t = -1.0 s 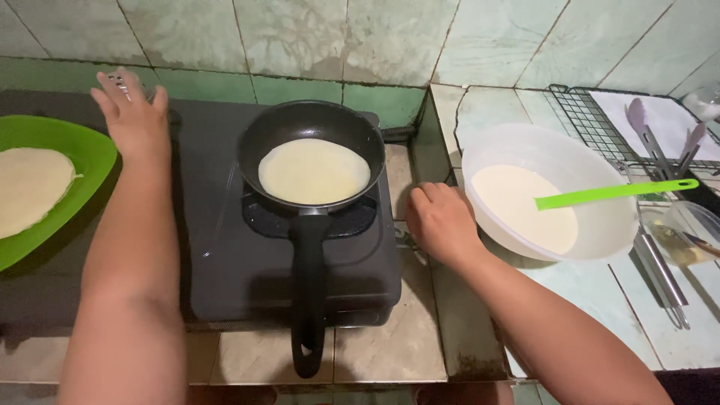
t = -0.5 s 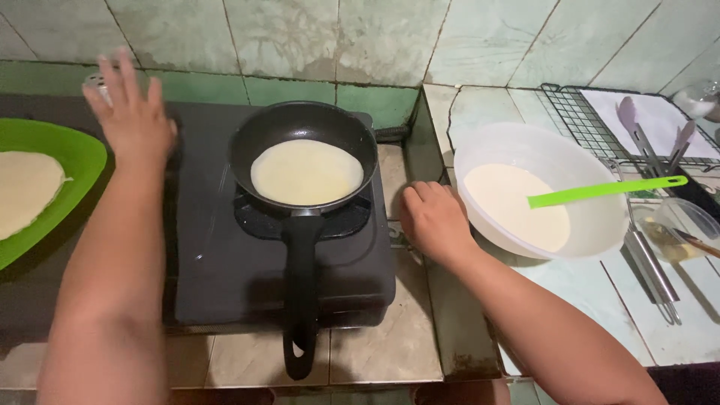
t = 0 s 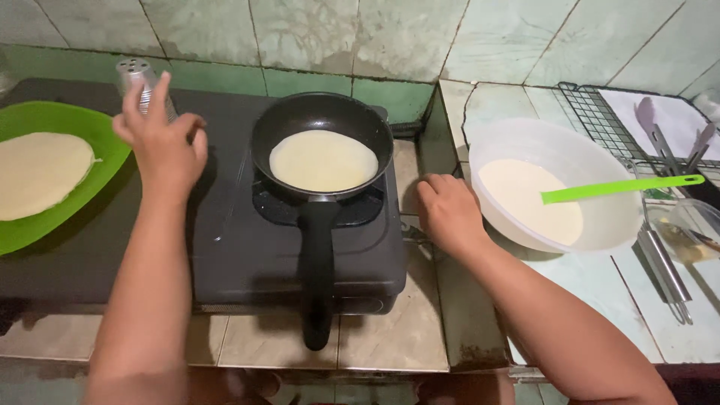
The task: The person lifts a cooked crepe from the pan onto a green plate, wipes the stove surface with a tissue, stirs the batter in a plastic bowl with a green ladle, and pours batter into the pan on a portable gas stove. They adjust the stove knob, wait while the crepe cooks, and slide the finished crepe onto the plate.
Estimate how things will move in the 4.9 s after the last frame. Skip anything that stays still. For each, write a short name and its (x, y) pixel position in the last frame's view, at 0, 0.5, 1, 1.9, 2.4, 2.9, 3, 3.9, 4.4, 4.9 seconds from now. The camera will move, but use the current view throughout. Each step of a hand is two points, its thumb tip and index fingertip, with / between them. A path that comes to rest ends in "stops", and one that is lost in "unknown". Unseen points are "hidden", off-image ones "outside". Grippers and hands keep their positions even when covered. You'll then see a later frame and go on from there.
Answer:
green plastic plate with crepes: (36, 174) (36, 174) (36, 174) (36, 174) (36, 174) (36, 174) (36, 174) (52, 188) (125, 247) (136, 254)
left hand: (196, 137)/(198, 135) (190, 148)/(196, 146) (184, 149)/(192, 148) (181, 152)/(189, 150) (182, 153)/(192, 145) (94, 182)/(73, 164) (71, 187)/(38, 181) (49, 276)/(50, 260) (138, 346)/(142, 321) (198, 323)/(201, 289)

